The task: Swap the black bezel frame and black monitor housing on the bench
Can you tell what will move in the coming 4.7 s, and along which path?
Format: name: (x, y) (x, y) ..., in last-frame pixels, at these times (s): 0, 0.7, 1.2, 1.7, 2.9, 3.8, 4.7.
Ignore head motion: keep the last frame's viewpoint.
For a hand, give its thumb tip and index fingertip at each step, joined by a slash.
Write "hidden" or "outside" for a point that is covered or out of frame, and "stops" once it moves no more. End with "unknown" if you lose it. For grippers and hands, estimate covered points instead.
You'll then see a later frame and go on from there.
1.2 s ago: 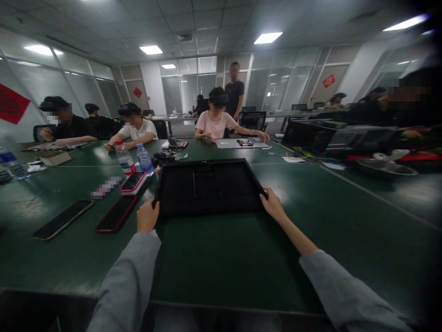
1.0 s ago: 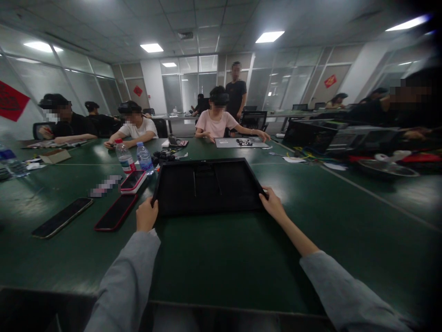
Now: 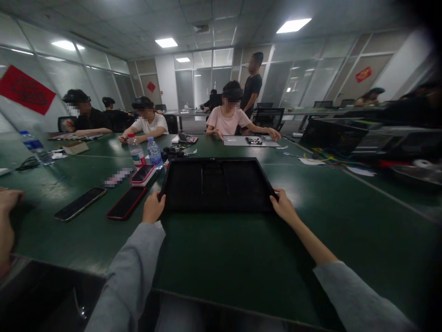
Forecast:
left hand: (164, 196)/(161, 194) (165, 196)/(160, 190) (202, 192)/(204, 183) (203, 195)/(200, 184) (197, 191)/(193, 183) stops
right hand: (271, 197)/(272, 191) (272, 197)/(272, 190) (242, 194)/(247, 181) (240, 194)/(242, 185) (243, 195)/(243, 186) stops

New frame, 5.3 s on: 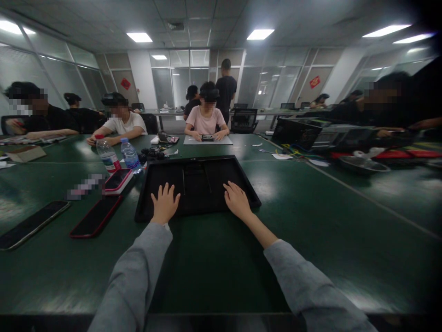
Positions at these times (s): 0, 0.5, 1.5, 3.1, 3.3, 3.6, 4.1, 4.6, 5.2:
black bezel frame: (195, 185) (195, 185) (198, 192) hidden (324, 159) (252, 161) (205, 174) (200, 185) (201, 191)
black monitor housing: (195, 187) (195, 187) (198, 194) hidden (324, 181) stops
left hand: (178, 195)/(174, 186) (162, 191)/(158, 182) (147, 196)/(140, 196) (143, 194)/(146, 195) (144, 195)/(147, 195) (146, 194)/(148, 194) (150, 189)/(145, 184) (151, 196)/(152, 198) (149, 199)/(148, 201)
right hand: (227, 192)/(224, 185) (229, 192)/(224, 186) (253, 196)/(252, 187) unknown

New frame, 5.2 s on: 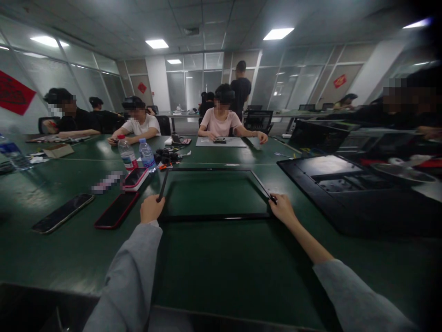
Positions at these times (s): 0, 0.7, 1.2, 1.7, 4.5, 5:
black bezel frame: (213, 192) (213, 195) (218, 173) (219, 176) (212, 180) (222, 176)
black monitor housing: (352, 189) (352, 189) (352, 189) (352, 189) (318, 185) (215, 183)
left hand: (164, 197)/(162, 198) (164, 199)/(163, 199) (159, 187)/(157, 181) (163, 189)/(161, 185) (179, 204)/(173, 202) (179, 203)/(173, 199)
right hand: (270, 199)/(269, 195) (270, 200)/(267, 196) (281, 189)/(283, 181) (278, 190)/(279, 185) (317, 213)/(365, 219) (267, 195)/(266, 185)

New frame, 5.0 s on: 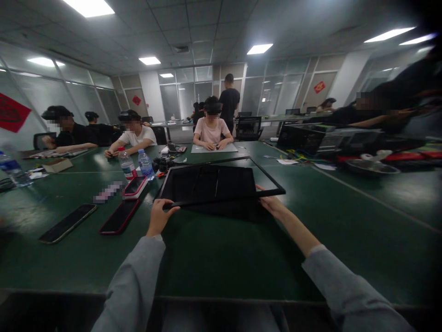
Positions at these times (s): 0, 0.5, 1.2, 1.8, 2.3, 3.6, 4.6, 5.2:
black bezel frame: (215, 179) (209, 184) (205, 186) stops
left hand: (179, 206)/(173, 203) (172, 208)/(167, 203) (167, 210)/(162, 207) (159, 201)/(154, 196) (160, 203)/(156, 200) (161, 202)/(158, 202) (163, 198)/(157, 192) (162, 199)/(161, 193)
right hand: (256, 194)/(255, 185) (256, 190)/(257, 189) (252, 196)/(252, 190) (251, 197)/(251, 191) (256, 195)/(256, 190) (259, 195)/(258, 191) (256, 185)/(256, 192) (260, 186)/(258, 188)

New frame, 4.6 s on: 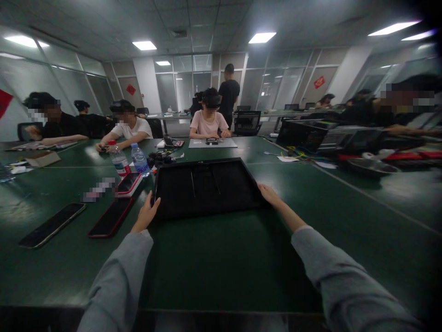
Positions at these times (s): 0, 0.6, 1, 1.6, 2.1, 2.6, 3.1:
left hand: (158, 197)/(152, 190) (157, 199)/(156, 192) (193, 195)/(189, 183) (196, 197)/(189, 187) (195, 197)/(188, 187) (194, 196)/(188, 187) (192, 198)/(193, 192)
right hand: (257, 183)/(256, 191) (261, 185)/(259, 187) (226, 192)/(228, 179) (223, 194)/(224, 181) (211, 171)/(216, 160) (173, 176)/(176, 169) (236, 185)/(236, 176)

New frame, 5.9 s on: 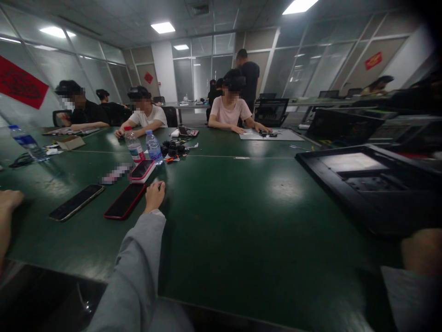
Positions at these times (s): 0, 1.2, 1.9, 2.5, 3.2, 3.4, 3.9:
black bezel frame: hidden (232, 170) (214, 179) (215, 180) (217, 179) stops

